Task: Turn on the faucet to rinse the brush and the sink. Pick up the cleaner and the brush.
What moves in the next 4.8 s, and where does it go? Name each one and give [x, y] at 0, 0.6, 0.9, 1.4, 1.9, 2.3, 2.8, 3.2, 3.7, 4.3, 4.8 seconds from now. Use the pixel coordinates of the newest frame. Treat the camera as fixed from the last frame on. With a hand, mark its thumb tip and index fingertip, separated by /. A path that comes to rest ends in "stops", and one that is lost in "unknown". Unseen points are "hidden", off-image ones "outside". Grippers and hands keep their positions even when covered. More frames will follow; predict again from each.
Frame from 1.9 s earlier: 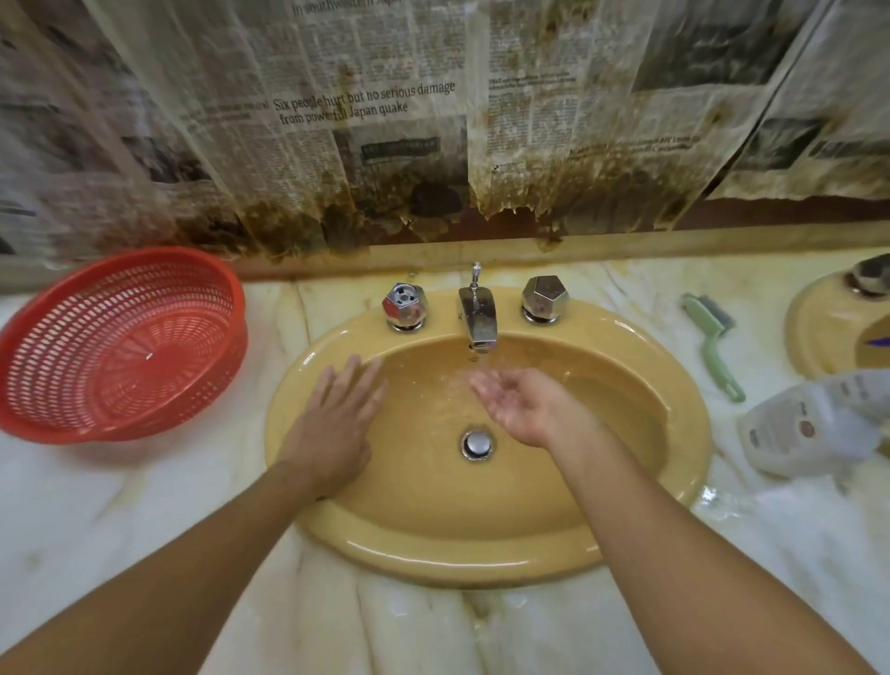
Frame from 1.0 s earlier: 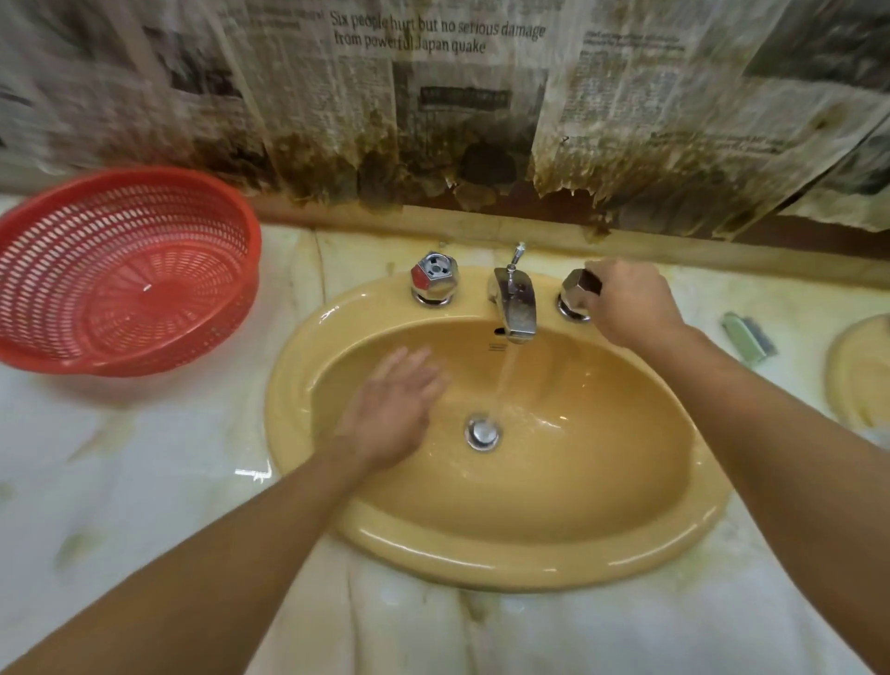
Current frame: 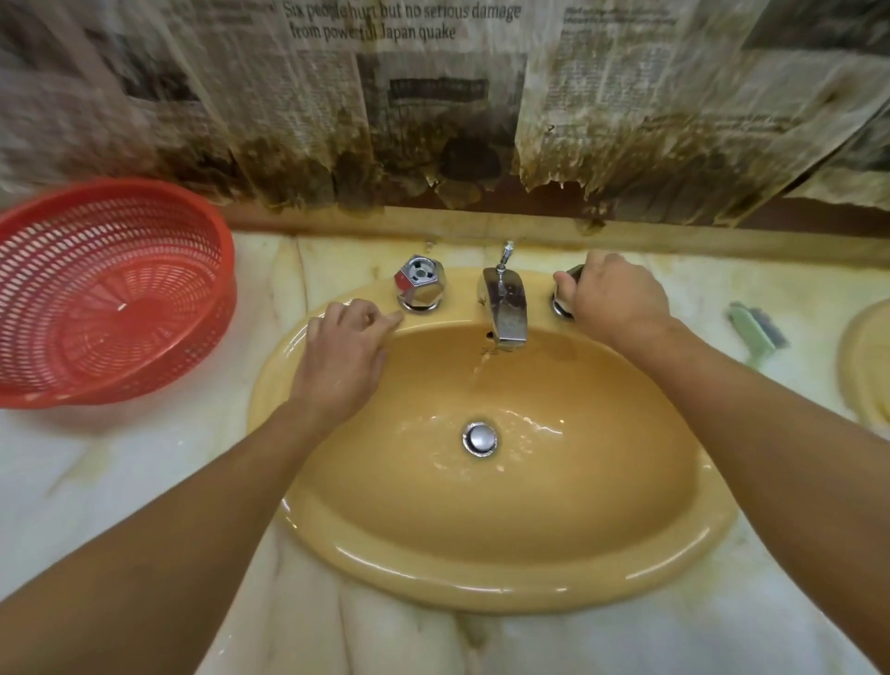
light green scrub brush: [756, 338] [756, 338] [756, 338] [756, 338] [756, 338] [756, 338] [756, 338] [751, 348] [826, 416] outside outside
left hand: [375, 352]/[391, 315] [390, 379]/[390, 328] [375, 429]/[387, 438] [457, 531]/[483, 514] [679, 606]/[698, 512] [775, 510]/[789, 432] [818, 395]/[765, 335] [767, 388]/[744, 362] [827, 428]/[828, 416] outside outside
right hand: [567, 267]/[601, 268] [557, 363]/[586, 334] [559, 492]/[535, 485] [630, 593]/[579, 545] outside outside outside outside outside outside outside

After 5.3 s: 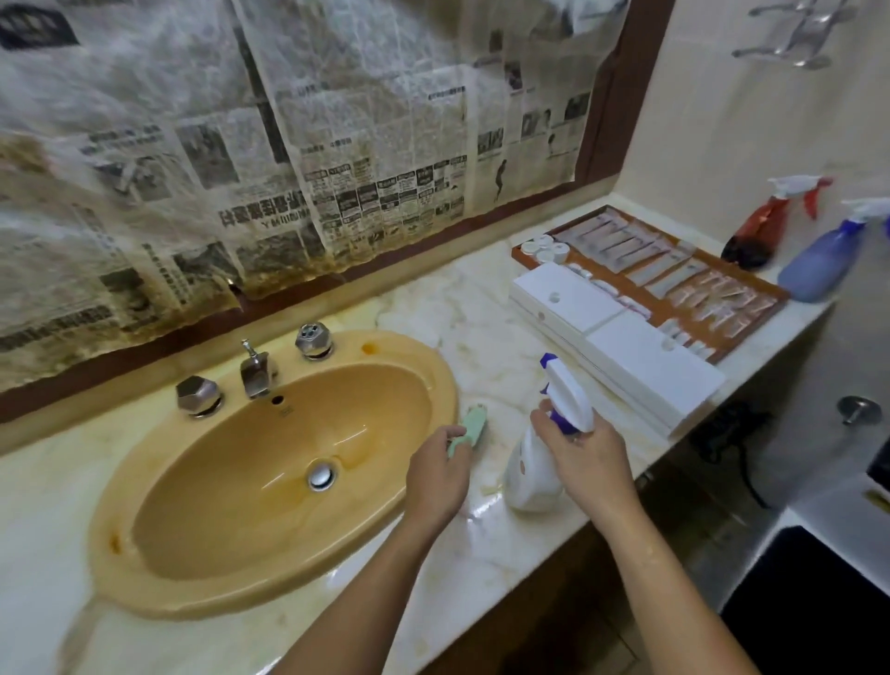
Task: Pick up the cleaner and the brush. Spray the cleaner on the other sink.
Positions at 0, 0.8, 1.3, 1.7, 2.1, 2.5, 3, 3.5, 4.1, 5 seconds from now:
light green scrub brush: [469, 433] [495, 398] stops
white spray bottle with blue nozzle: [545, 444] [568, 416] [468, 584] outside outside outside outside outside outside outside
left hand: [462, 442]/[465, 429] [488, 426]/[473, 435] [431, 565]/[451, 563] outside/[364, 674] outside outside/[429, 658] outside/[414, 644] outside outside outside/[527, 656]
right hand: [535, 413]/[544, 417] [555, 399]/[541, 381] [429, 531]/[414, 512] [325, 662]/[320, 644] outside [394, 631]/[396, 627] [406, 662]/[411, 657] outside outside [516, 614]/[514, 618]

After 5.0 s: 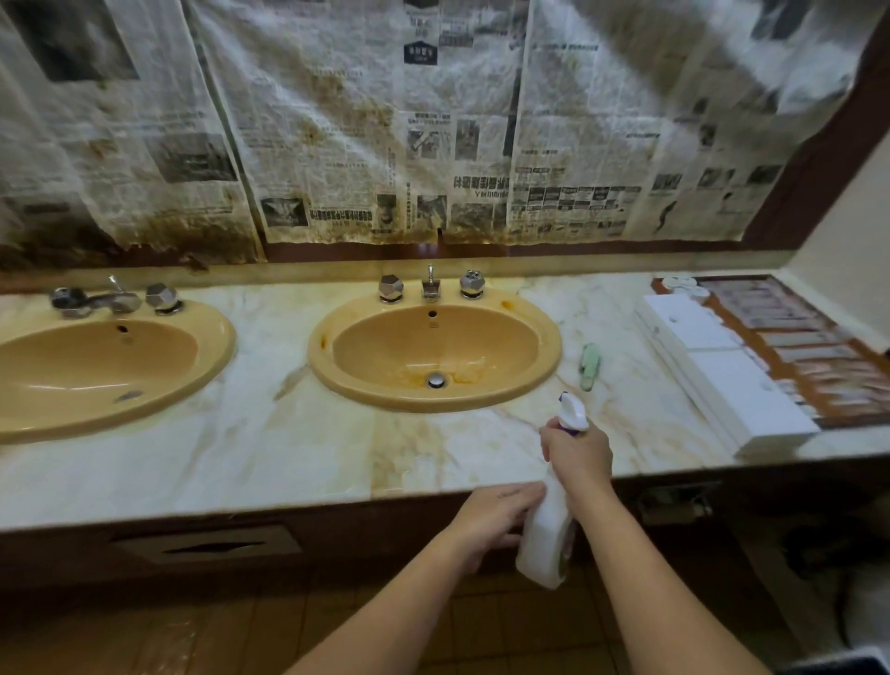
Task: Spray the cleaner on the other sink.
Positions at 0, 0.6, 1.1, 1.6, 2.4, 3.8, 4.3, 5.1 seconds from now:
white spray bottle with blue nozzle: [555, 502] [556, 466] [550, 448] [505, 434] [475, 439] [416, 456] [446, 483] [528, 488]
left hand: [544, 481]/[547, 485] [542, 450]/[543, 449] [538, 434]/[535, 432] [494, 426]/[492, 422] [461, 433]/[462, 428] [401, 451]/[406, 456] [343, 462]/[330, 438] [387, 469]/[384, 434]
right hand: [552, 444]/[550, 445] [554, 414]/[553, 411] [548, 402]/[549, 401] [496, 388]/[494, 384] [466, 391]/[464, 386] [385, 415]/[384, 413] [422, 445]/[424, 446] [523, 432]/[522, 429]

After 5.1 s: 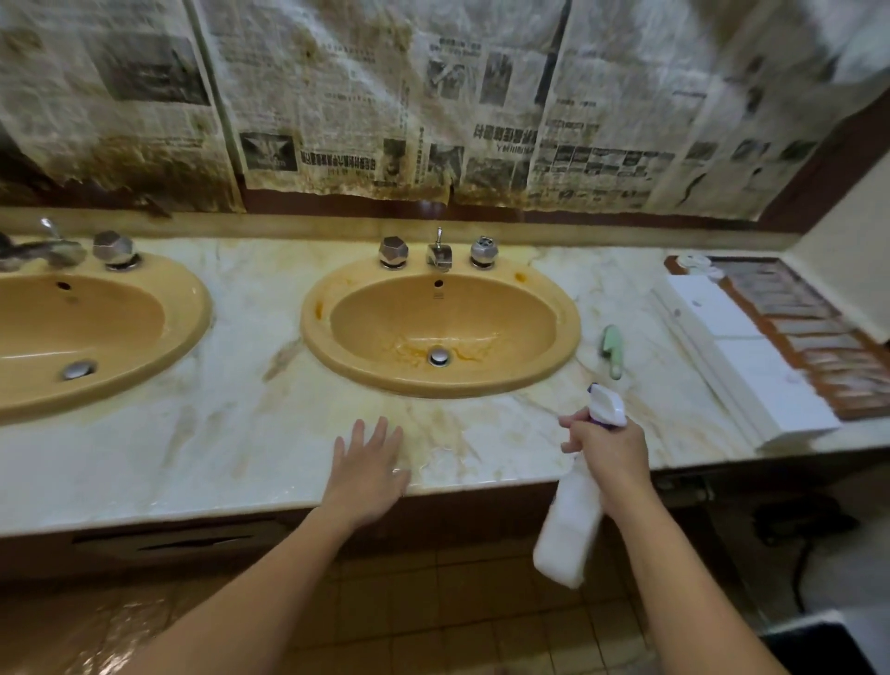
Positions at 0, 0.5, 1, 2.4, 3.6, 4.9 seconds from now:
white spray bottle with blue nozzle: [580, 495] [645, 398] [649, 340] [519, 295] [507, 338] [496, 326]
left hand: [406, 463]/[399, 422] [474, 380]/[441, 352] [483, 371]/[446, 350] [415, 334]/[381, 325] [401, 353]/[378, 324] [415, 356]/[396, 331]
right hand: [572, 432]/[573, 429] [623, 362]/[624, 362] [615, 313]/[622, 311] [494, 269]/[490, 268] [473, 333]/[474, 338] [477, 319]/[470, 319]

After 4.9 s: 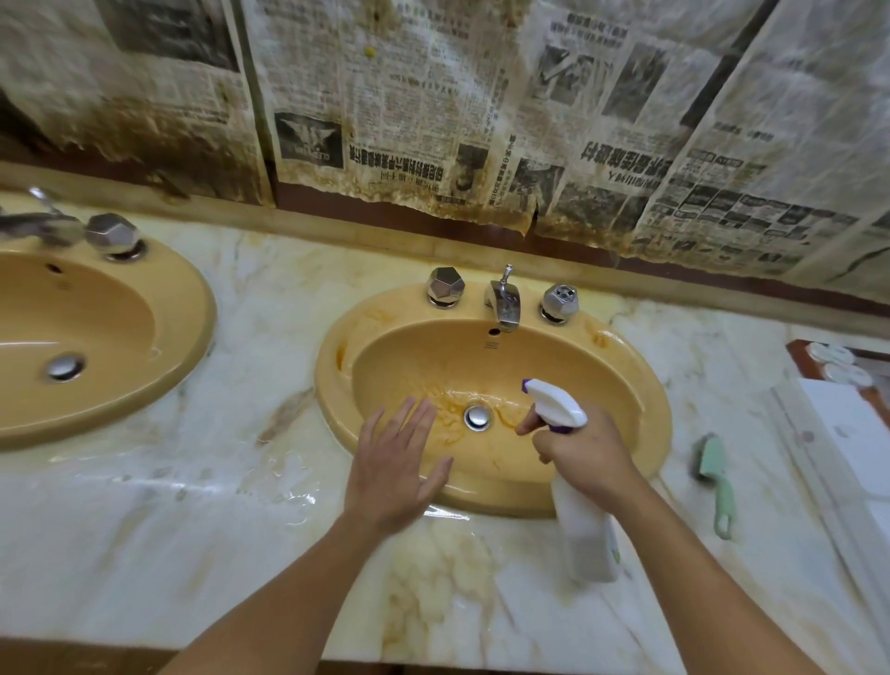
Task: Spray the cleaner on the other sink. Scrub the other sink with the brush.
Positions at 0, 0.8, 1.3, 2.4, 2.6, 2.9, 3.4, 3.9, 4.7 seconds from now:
light green scrub brush: [719, 482] [719, 482] [719, 482] [719, 482] [719, 482] [723, 482] [694, 453] [652, 440] [484, 454]
white spray bottle with blue nozzle: [576, 488] [631, 464] [695, 491] [758, 539] [863, 558] outside [874, 483] [848, 484] hidden
left hand: [446, 453]/[428, 407] [447, 450]/[427, 399] [447, 453]/[427, 402] [564, 421]/[561, 400] [661, 464]/[652, 446] [770, 497]/[703, 483] [698, 470]/[704, 487] [626, 457]/[638, 467] [373, 418]/[314, 389]
right hand: [542, 444]/[533, 442] [591, 456]/[591, 458] [651, 424]/[637, 420] [711, 474]/[710, 444] [814, 499]/[822, 475] [875, 489]/[889, 469] [818, 440]/[836, 434] [689, 478]/[673, 488] [495, 446]/[520, 467]

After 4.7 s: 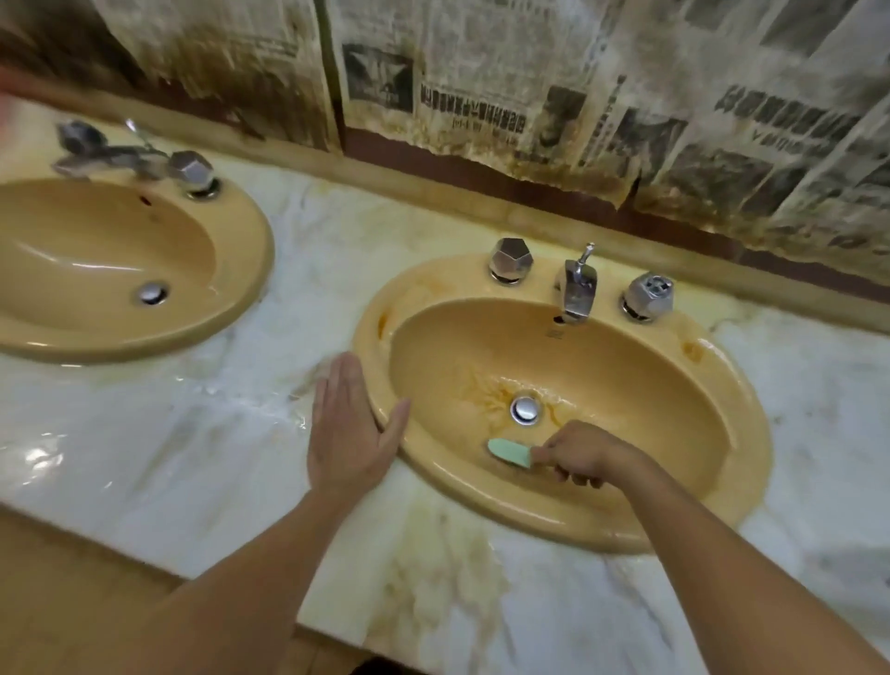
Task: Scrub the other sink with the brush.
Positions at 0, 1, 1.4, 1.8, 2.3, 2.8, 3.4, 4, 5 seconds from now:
light green scrub brush: [521, 455] [503, 411] [514, 383] [536, 375] [554, 397] [573, 427] [587, 441] [557, 458] [498, 420]
right hand: [534, 451]/[559, 480] [525, 401]/[529, 415] [532, 384]/[528, 396] [551, 381]/[548, 387] [571, 399]/[572, 407] [588, 415]/[605, 431] [599, 426]/[628, 443] [574, 451]/[584, 467] [521, 418]/[528, 429]

